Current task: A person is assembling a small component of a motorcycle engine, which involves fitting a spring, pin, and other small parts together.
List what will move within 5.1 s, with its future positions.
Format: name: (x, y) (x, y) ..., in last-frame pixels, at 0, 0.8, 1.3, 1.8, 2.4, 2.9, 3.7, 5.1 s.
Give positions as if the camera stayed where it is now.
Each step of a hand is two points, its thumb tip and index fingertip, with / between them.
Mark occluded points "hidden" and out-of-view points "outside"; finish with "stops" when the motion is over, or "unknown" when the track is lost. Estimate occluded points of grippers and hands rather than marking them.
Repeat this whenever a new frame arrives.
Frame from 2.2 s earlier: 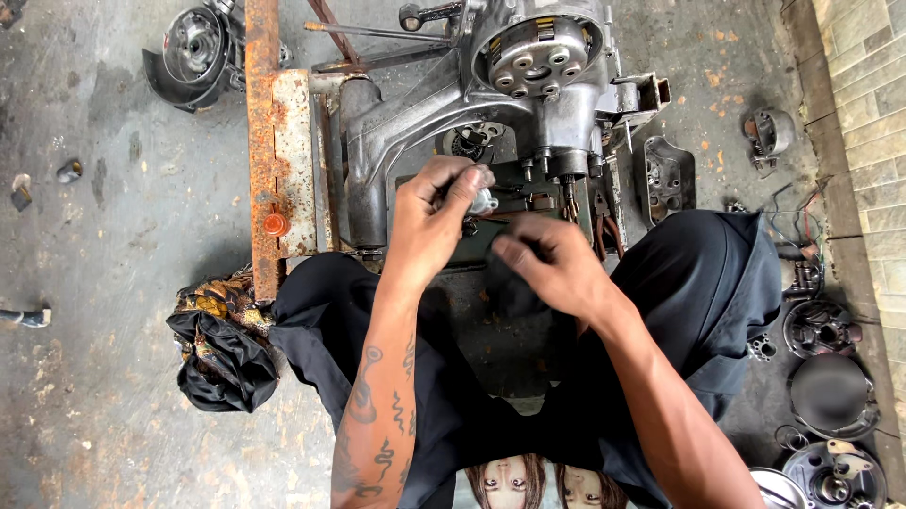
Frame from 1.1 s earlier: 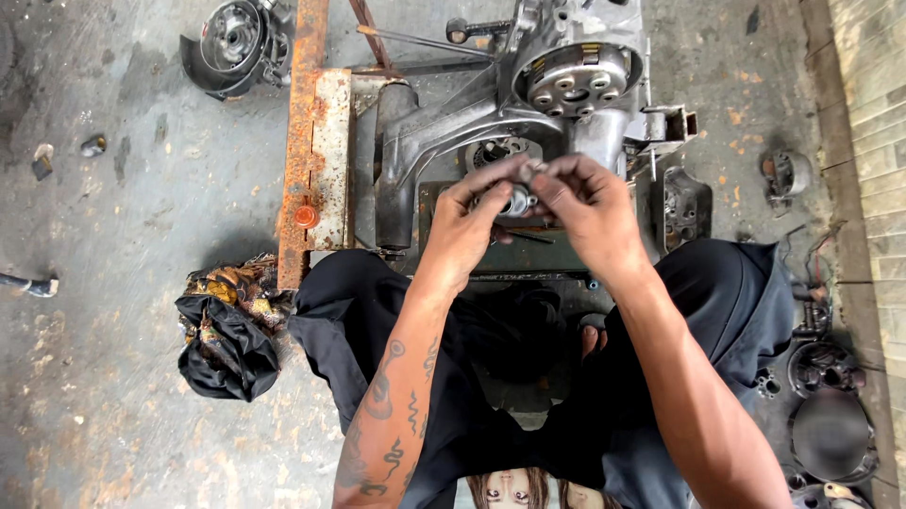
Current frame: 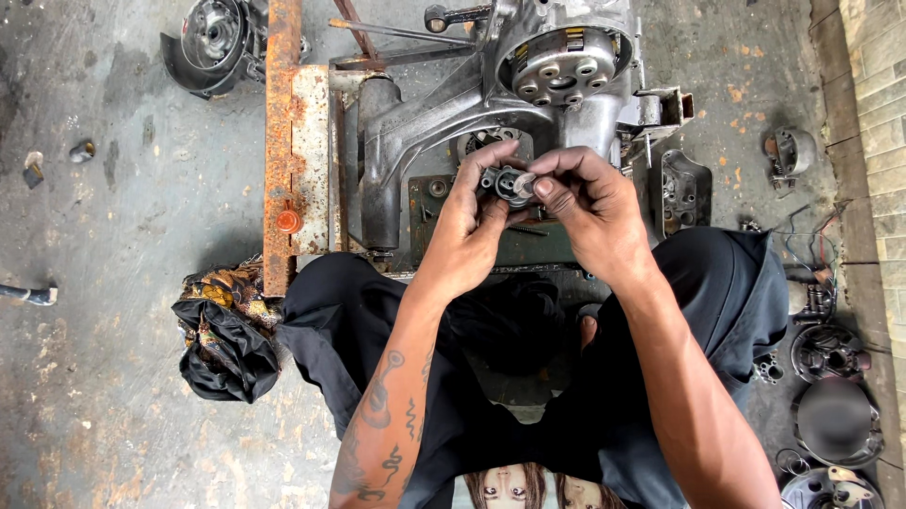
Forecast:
small spiral spring: (524, 185) (516, 193) (512, 189) (508, 186) (502, 188) (516, 192) (511, 187) (504, 186)
right hand: (536, 183)/(533, 168) (524, 182)/(517, 172) (526, 182)/(515, 170) (537, 185)/(543, 136) (513, 198)/(504, 168) (521, 198)/(529, 188) (524, 187)/(528, 182) (519, 193)/(514, 175)

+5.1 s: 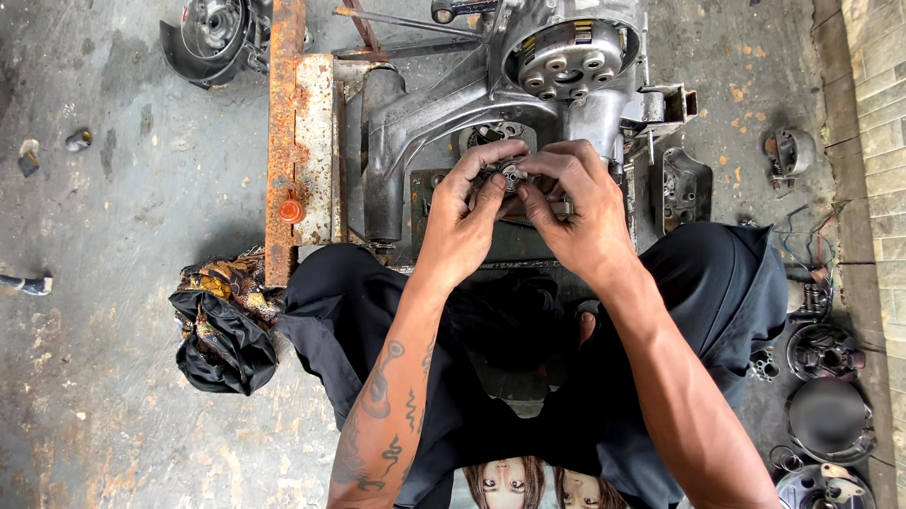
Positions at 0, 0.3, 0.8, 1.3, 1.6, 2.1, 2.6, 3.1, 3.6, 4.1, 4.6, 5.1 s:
silver tensioner housing: (507, 173) (507, 174) (521, 174) (522, 176) (521, 178) (519, 182) (519, 178) (510, 165) (519, 161) (543, 184) (524, 171) (508, 156)
small spiral spring: (511, 175) (511, 178) (520, 182) (523, 185) (524, 188) (524, 193) (523, 185) (514, 168) (516, 161) (552, 197) (529, 185) (518, 170)
left hand: (501, 171)/(523, 141) (500, 173)/(519, 139) (505, 176)/(521, 136) (505, 176)/(520, 140) (511, 182)/(525, 144) (511, 189)/(524, 143) (506, 184)/(521, 136) (498, 174)/(511, 129) (503, 168)/(509, 126) (534, 202)/(535, 148) (518, 179)/(531, 149) (511, 166)/(511, 132)
right hand: (526, 183)/(521, 164) (526, 184)/(519, 163) (536, 187)/(533, 137) (534, 187)/(533, 145) (534, 189)/(533, 151) (538, 184)/(537, 153) (539, 183)/(534, 137) (523, 181)/(527, 150) (523, 180)/(538, 136) (571, 164)/(555, 144) (560, 160)/(556, 142) (525, 178)/(534, 156)

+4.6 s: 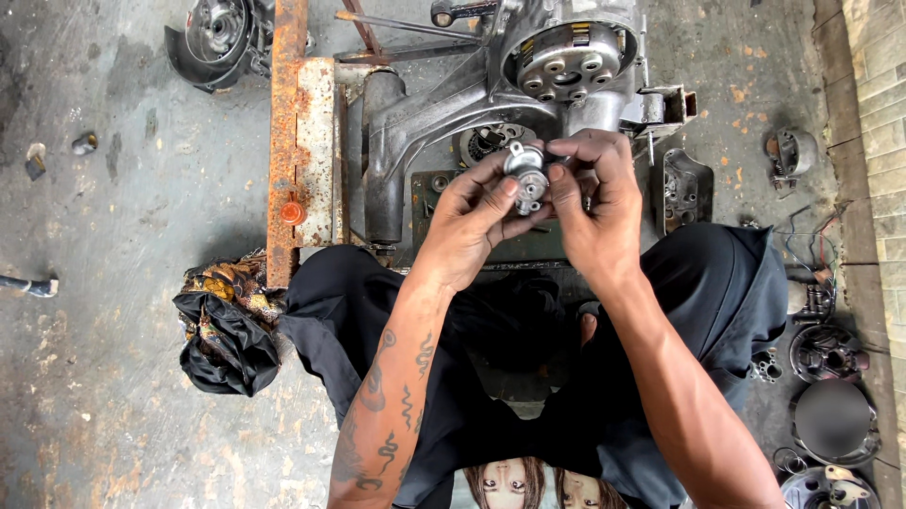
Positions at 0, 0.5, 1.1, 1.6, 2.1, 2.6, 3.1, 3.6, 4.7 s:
silver tensioner housing: (525, 173) (510, 158) (515, 164) (509, 165) (495, 164) (497, 190) (487, 169) (493, 157) (491, 170)
small spiral spring: (531, 187) (520, 172) (520, 184) (512, 186) (498, 183) (495, 183) (492, 183) (500, 173) hidden
left hand: (519, 180)/(533, 150) (513, 168)/(513, 134) (510, 168)/(515, 144) (502, 163)/(507, 144) (488, 162)/(493, 149) (498, 176)/(505, 168) (475, 157)/(484, 146) (480, 157)/(481, 143) (479, 150)/(491, 157)
right hand: (562, 161)/(557, 144) (527, 180)/(535, 158) (534, 185)/(538, 183) (519, 189)/(530, 184) (505, 189)/(503, 169) (505, 198)/(507, 196) (504, 197)/(502, 165) (509, 190)/(510, 171) (522, 182)/(521, 173)

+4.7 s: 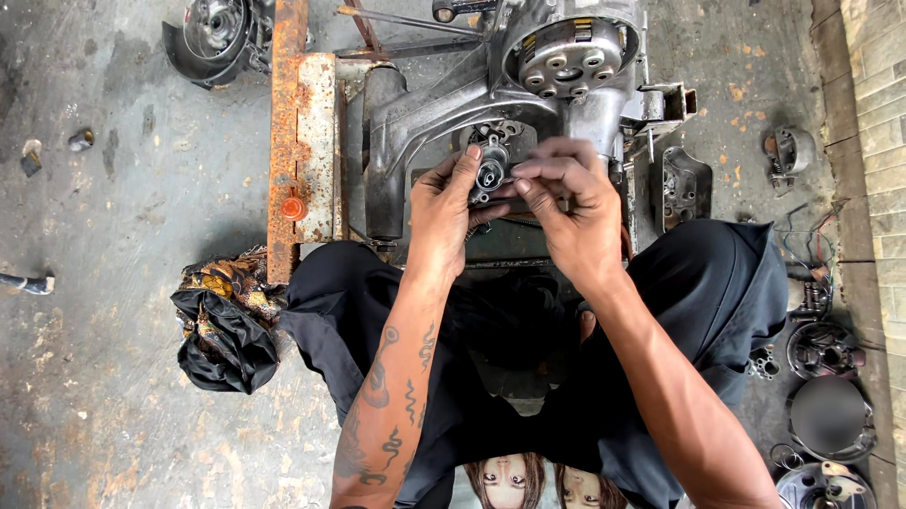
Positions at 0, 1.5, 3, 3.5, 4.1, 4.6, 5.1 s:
silver tensioner housing: (488, 167) (482, 166) (493, 158) (505, 157) (508, 154) (512, 152) (521, 152)
small spiral spring: hidden (528, 164) (506, 171) (517, 172) stops
left hand: (476, 146)/(489, 154) (468, 157)/(468, 158) (480, 159)/(498, 128) (506, 163)/(513, 131) (510, 164)/(523, 126) (511, 163)/(517, 129) (516, 167)/(519, 119)
right hand: (520, 178)/(519, 169) (534, 171)/(535, 163) (519, 176)/(520, 181) (530, 177)/(531, 184) (522, 180)/(534, 154) (530, 172)/(539, 155) (530, 180)/(533, 142)

